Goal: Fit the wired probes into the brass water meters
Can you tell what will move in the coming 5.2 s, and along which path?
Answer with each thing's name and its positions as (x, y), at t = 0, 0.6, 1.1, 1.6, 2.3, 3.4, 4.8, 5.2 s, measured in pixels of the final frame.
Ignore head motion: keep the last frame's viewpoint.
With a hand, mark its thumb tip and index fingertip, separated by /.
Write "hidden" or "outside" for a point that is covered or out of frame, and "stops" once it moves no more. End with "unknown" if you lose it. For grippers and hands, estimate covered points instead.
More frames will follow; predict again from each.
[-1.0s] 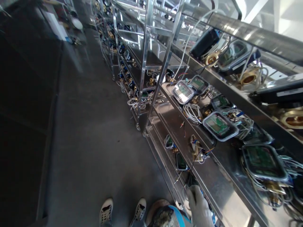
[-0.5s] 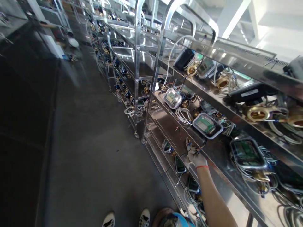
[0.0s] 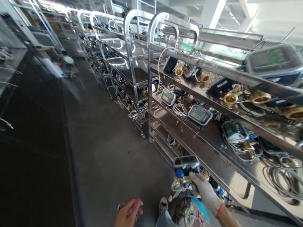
brass water meter with clear display cover: (187, 172) (146, 223) (117, 190) (89, 215) (63, 203) outside outside (115, 216)
steel open-end wrench: (122, 207) (124, 222) outside outside outside outside hidden outside
wired probe with brass nut: hidden hidden hidden (160, 198) (180, 183) outside (170, 165) (169, 216)
left hand: (141, 197)/(144, 204) (137, 186)/(150, 195) (96, 178)/(115, 171) (49, 208)/(86, 189) (23, 209)/(42, 191) outside outside (99, 198)/(113, 201)
right hand: (190, 171)/(194, 183) (167, 218)/outside (174, 191)/(167, 202) (164, 188)/(157, 195) (181, 185)/(180, 189) outside/(167, 221) (170, 176)/(165, 179) (176, 221)/(168, 212)

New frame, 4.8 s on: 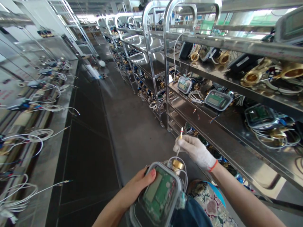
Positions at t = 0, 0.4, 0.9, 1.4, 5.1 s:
brass water meter with clear display cover: (160, 192) (143, 165) (144, 165) (146, 165) (153, 162)
wired probe with brass nut: (181, 136) (179, 166) (172, 172) (170, 174) hidden
left hand: (156, 169)/(164, 171) (133, 151)/(142, 154) (133, 149)/(140, 149) (136, 149)/(143, 149) (141, 148)/(152, 149)
right hand: (181, 142)/(177, 145) (184, 169)/(179, 165) (177, 174)/(175, 173) (171, 176)/(165, 165) (164, 172)/(165, 170)

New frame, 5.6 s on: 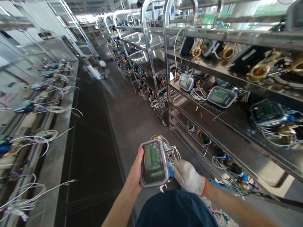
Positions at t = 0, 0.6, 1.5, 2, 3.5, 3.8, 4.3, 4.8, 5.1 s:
brass water meter with clear display cover: (155, 163) (154, 153) (148, 155) (143, 150) hidden (147, 159) (150, 160) (153, 155) (150, 158)
steel open-end wrench: (163, 188) (161, 180) (176, 162) (172, 163) (172, 164) (172, 169) (175, 168) (174, 166) (177, 167)
left hand: (145, 149)/(155, 148) (140, 145)/(149, 141) (137, 145)/(146, 143) (132, 144)/(138, 140) unknown
right hand: (171, 169)/(173, 174) (163, 171)/(164, 182) (181, 166)/(185, 174) (178, 167)/(185, 177) (176, 164)/(180, 175) (177, 172)/(184, 177) (177, 171)/(179, 178) (177, 167)/(182, 180) (179, 171)/(181, 178)

